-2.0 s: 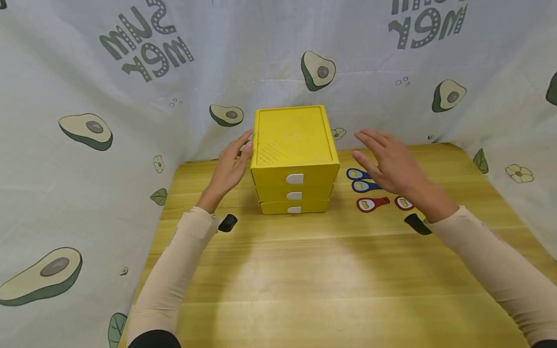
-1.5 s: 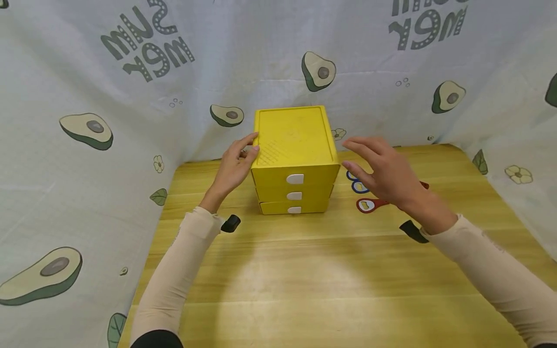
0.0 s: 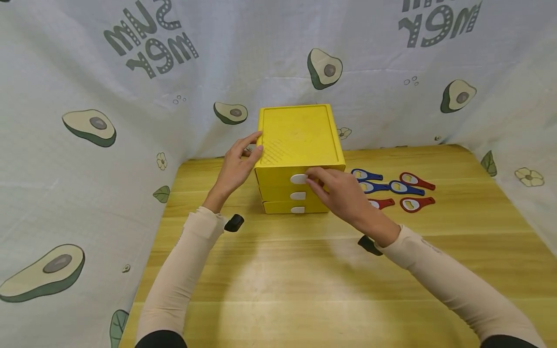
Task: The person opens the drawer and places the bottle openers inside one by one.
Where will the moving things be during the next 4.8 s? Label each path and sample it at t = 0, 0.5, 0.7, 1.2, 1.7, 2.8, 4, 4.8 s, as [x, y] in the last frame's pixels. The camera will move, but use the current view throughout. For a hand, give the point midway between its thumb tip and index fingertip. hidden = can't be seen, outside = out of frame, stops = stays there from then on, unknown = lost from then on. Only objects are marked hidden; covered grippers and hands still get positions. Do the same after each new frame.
yellow plastic drawer with white handle: [298, 177] [298, 179] [299, 180] [299, 185] [300, 188] [301, 199] stops
right hand: [316, 181] [316, 182] [316, 185] [317, 193] [315, 200] [319, 230] [338, 237] [376, 206]

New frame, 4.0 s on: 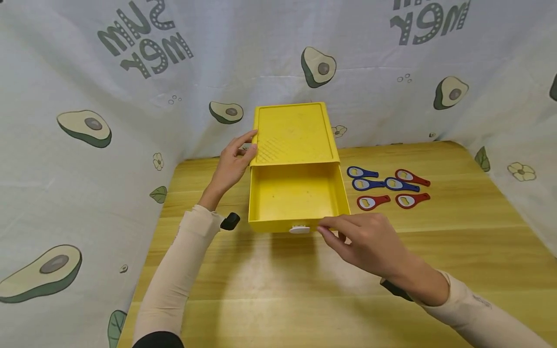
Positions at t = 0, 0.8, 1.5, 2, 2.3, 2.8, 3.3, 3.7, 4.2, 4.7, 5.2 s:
red bottle opener: [372, 202] [372, 202] [372, 202] [372, 202] [372, 202] [368, 201] [368, 201] [369, 201] [370, 202] [370, 190] [368, 180]
right hand: [331, 232] [368, 201] [375, 199] [376, 199] [377, 203] [374, 201] [373, 201] [374, 204] [374, 206] [375, 194] [374, 184]

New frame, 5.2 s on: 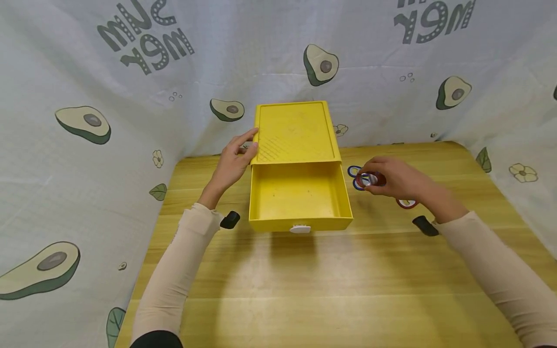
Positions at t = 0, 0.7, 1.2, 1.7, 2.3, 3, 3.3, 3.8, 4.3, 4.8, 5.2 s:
red bottle opener: [371, 180] [368, 164] [356, 158] [331, 159] [287, 181] [273, 197] [273, 197] stops
right hand: [376, 184] [370, 170] [360, 165] [335, 169] [294, 190] [278, 201] [278, 201] [279, 198] [290, 187] [315, 163] [342, 147]

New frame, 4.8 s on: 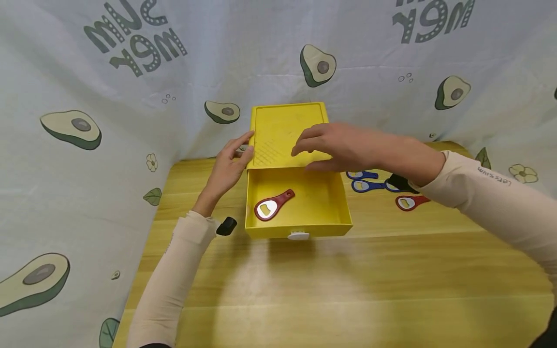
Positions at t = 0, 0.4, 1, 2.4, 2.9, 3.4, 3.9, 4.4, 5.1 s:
red bottle opener: [411, 202] [411, 202] [411, 202] [411, 202] [410, 200] [410, 201] [409, 201] [401, 197] [393, 178]
right hand: [312, 167] [341, 149] [379, 143] [408, 200] [410, 210] [412, 208] [410, 209] [403, 204] [396, 187]

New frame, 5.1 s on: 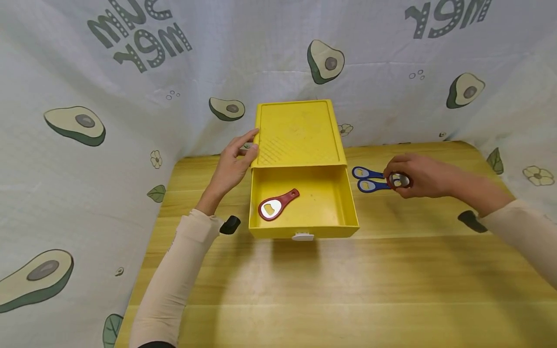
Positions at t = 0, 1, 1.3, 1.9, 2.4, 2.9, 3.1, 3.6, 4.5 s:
red bottle opener: [402, 180] [385, 156] [369, 156] [328, 181] [317, 194] [319, 199] stops
right hand: [404, 188] [386, 166] [369, 167] [331, 192] [317, 205] [319, 208] [318, 208] [332, 201] [343, 260]

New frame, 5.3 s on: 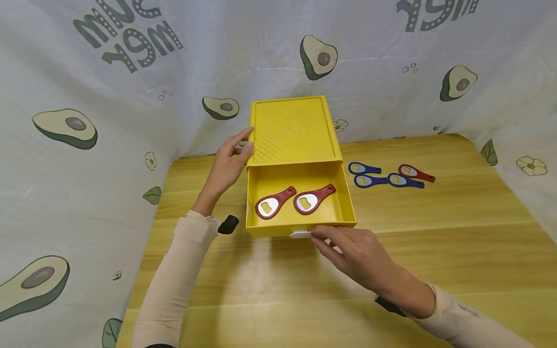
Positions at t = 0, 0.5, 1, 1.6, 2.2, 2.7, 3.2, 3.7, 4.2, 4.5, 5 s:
yellow plastic drawer with white handle: [300, 202] [300, 200] [298, 193] [295, 182] [295, 175] stops
yellow plastic drawer with white handle: hidden hidden hidden [294, 194] [294, 194] [294, 194] [294, 194] [294, 192] [294, 196] [294, 199] [296, 206]
right hand: [324, 243] [321, 236] [319, 219] [316, 189] [314, 178] [317, 185] [315, 196] [313, 196] [313, 203] [313, 213] [315, 230]

